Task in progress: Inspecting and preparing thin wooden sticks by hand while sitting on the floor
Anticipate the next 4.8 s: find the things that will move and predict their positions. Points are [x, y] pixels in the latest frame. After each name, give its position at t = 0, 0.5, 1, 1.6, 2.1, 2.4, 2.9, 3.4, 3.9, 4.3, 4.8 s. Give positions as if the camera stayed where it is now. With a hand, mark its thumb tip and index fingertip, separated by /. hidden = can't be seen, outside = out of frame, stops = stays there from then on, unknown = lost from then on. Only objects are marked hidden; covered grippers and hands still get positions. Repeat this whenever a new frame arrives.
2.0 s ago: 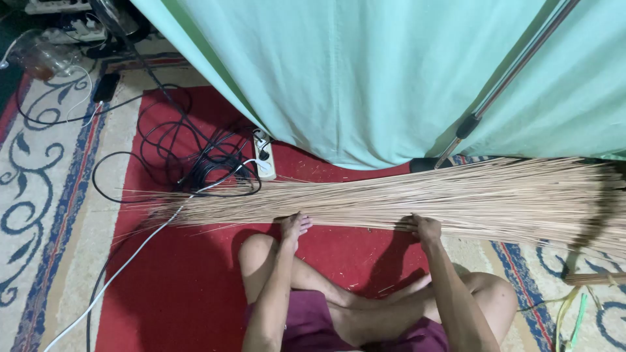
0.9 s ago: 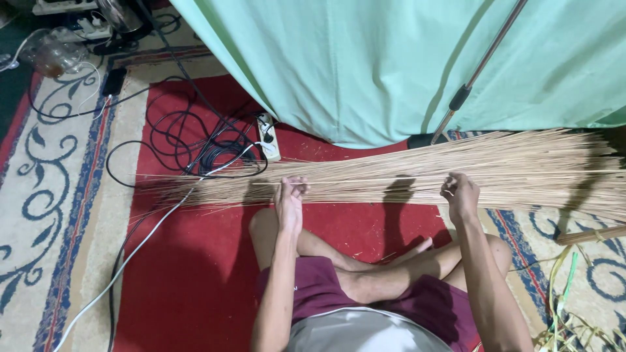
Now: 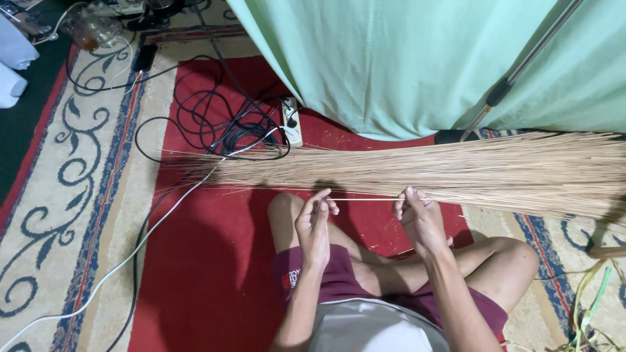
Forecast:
thin wooden stick: [465, 200] [458, 202] [456, 203] [434, 207] [412, 209] [395, 210] [394, 204] [380, 207] [351, 213] [350, 214] [379, 214]
left hand: [324, 202]/[329, 191] [337, 208]/[351, 209] [344, 212]/[363, 212] [343, 207]/[364, 208] [343, 206]/[363, 211] [339, 206]/[359, 210] [323, 203]/[345, 205] [330, 203]/[353, 208] [343, 207]/[367, 213] [343, 209]/[366, 217] [334, 207]/[357, 213]
right hand: [409, 188]/[401, 196] [395, 199]/[389, 206] [399, 203]/[395, 188] [412, 200]/[407, 185] [412, 200]/[409, 187] [422, 197]/[418, 184] [431, 196]/[429, 184] [432, 200]/[429, 183] [429, 209]/[429, 194] [434, 210]/[435, 195] [445, 208]/[445, 191]

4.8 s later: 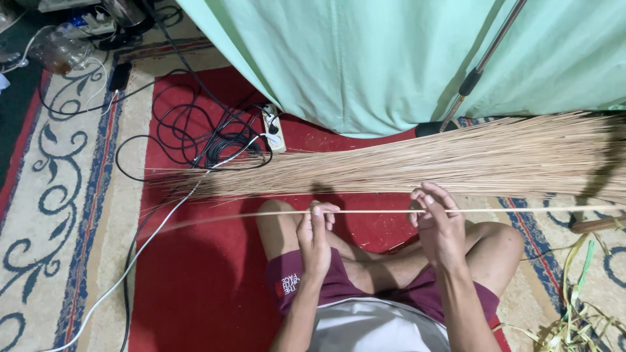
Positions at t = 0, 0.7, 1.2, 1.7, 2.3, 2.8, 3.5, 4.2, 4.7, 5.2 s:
thin wooden stick: [362, 211] [358, 211] [311, 214] [284, 215] [269, 223] [247, 213] [253, 213] [248, 220] [250, 213] [237, 218]
left hand: [316, 209]/[340, 212] [317, 206]/[340, 211] [305, 210]/[326, 216] [317, 212]/[340, 219] [328, 217]/[351, 224] [328, 210]/[349, 215] [331, 211]/[353, 217] [337, 214]/[357, 221] [328, 211]/[350, 217] [354, 212]/[373, 216]
right hand: [425, 199]/[424, 182] [430, 200]/[426, 188] [450, 211]/[444, 198] [431, 212]/[433, 188] [449, 204]/[439, 204] [441, 205]/[431, 194] [426, 221]/[426, 209] [408, 214]/[396, 223] [433, 211]/[411, 199] [419, 211]/[408, 213]

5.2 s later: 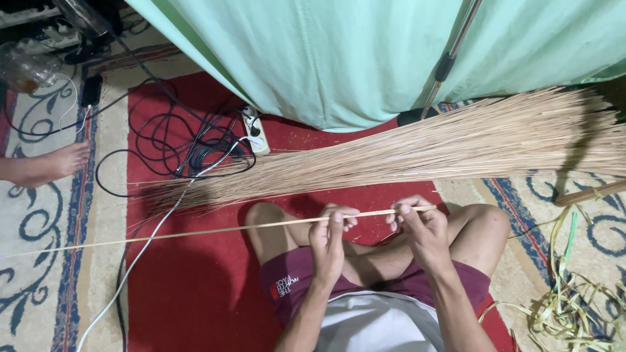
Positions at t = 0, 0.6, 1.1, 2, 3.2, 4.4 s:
thin wooden stick: [220, 231] [217, 225] [225, 226] [219, 210] [215, 222] [212, 227]
left hand: [337, 213]/[357, 215] [328, 214]/[344, 213] [335, 216]/[349, 215] [330, 213]/[347, 211] [340, 216]/[354, 215] [335, 212]/[349, 214]
right hand: [403, 205]/[393, 208] [409, 221]/[402, 205] [413, 213]/[404, 206] [408, 214]/[401, 216] [415, 214]/[406, 214] [409, 211]/[405, 208]

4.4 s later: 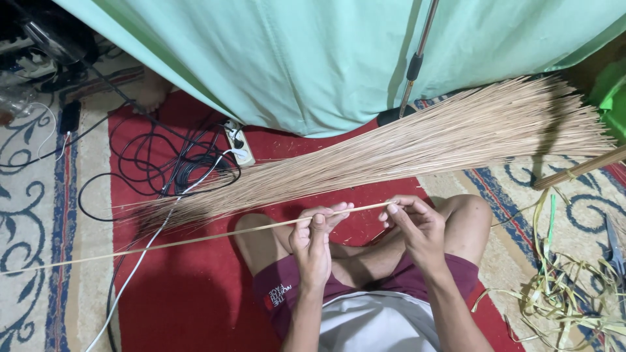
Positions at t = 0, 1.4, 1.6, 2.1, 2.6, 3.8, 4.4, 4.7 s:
thin wooden stick: [196, 240] [204, 220] [204, 220] [209, 215] [206, 206] [280, 221] [275, 216] [275, 216]
left hand: [318, 213]/[332, 214] [339, 206]/[340, 203] [336, 207]/[338, 204] [338, 206]/[340, 200] [340, 202]/[340, 197] [218, 235]/[214, 239] [244, 190]/[245, 195] [296, 184]/[300, 190]
right hand: [390, 206]/[386, 203] [387, 210]/[379, 205] [389, 210]/[379, 205] [386, 207]/[377, 203] [390, 205]/[387, 212] [429, 183]/[439, 187] [369, 152]/[370, 163] [362, 157]/[363, 164]

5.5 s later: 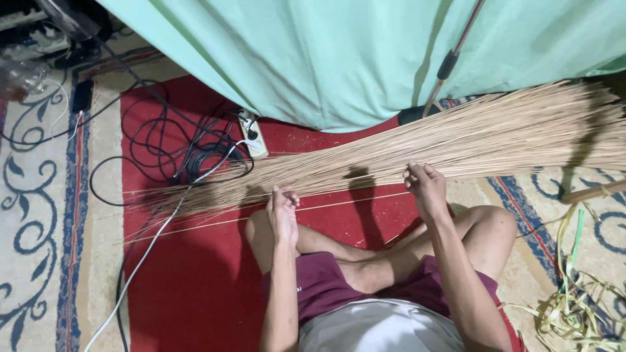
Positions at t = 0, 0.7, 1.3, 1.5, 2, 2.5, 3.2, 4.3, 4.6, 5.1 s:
thin wooden stick: [440, 171] [422, 201] [407, 181] [404, 180] [406, 189] [409, 192] [408, 200] [403, 200] [401, 206] [397, 207]
left hand: [275, 187]/[290, 187] [303, 211]/[317, 210] [259, 231]/[270, 221] [254, 238]/[264, 230] [270, 239]/[285, 231] [284, 232]/[300, 228] [282, 239]/[301, 239] [288, 232]/[306, 229] [289, 231]/[302, 229] [296, 232]/[299, 232]
right hand: [410, 162]/[409, 168] [346, 208]/[341, 200] [315, 207]/[309, 207] [314, 208]/[309, 212] [319, 211]/[313, 216] [321, 221]/[317, 225] [318, 229]/[314, 234] [338, 217]/[332, 224] [337, 222]/[331, 228] [341, 218]/[334, 223]

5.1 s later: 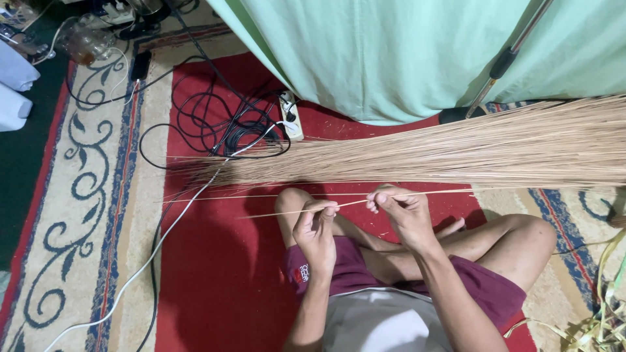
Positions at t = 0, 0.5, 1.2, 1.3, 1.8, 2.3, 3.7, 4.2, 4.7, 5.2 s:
thin wooden stick: [435, 192] [436, 192] [434, 185] [435, 190] [437, 190] [438, 186] [439, 195] [445, 211] [450, 207] [450, 208]
left hand: [331, 203]/[334, 204] [333, 201]/[335, 203] [322, 204]/[327, 208] [325, 204]/[329, 209] [336, 209]/[337, 212] [341, 210]/[346, 212] [347, 211]/[352, 212] [351, 211]/[357, 213] stops
right hand: [377, 196]/[369, 201] [376, 197]/[368, 201] [388, 188]/[380, 192] [379, 194]/[372, 194] [344, 210]/[341, 213] [351, 215]/[348, 216] [360, 213]/[355, 215] [367, 218]/[359, 223] [359, 215]/[355, 212] [361, 216]/[360, 216]

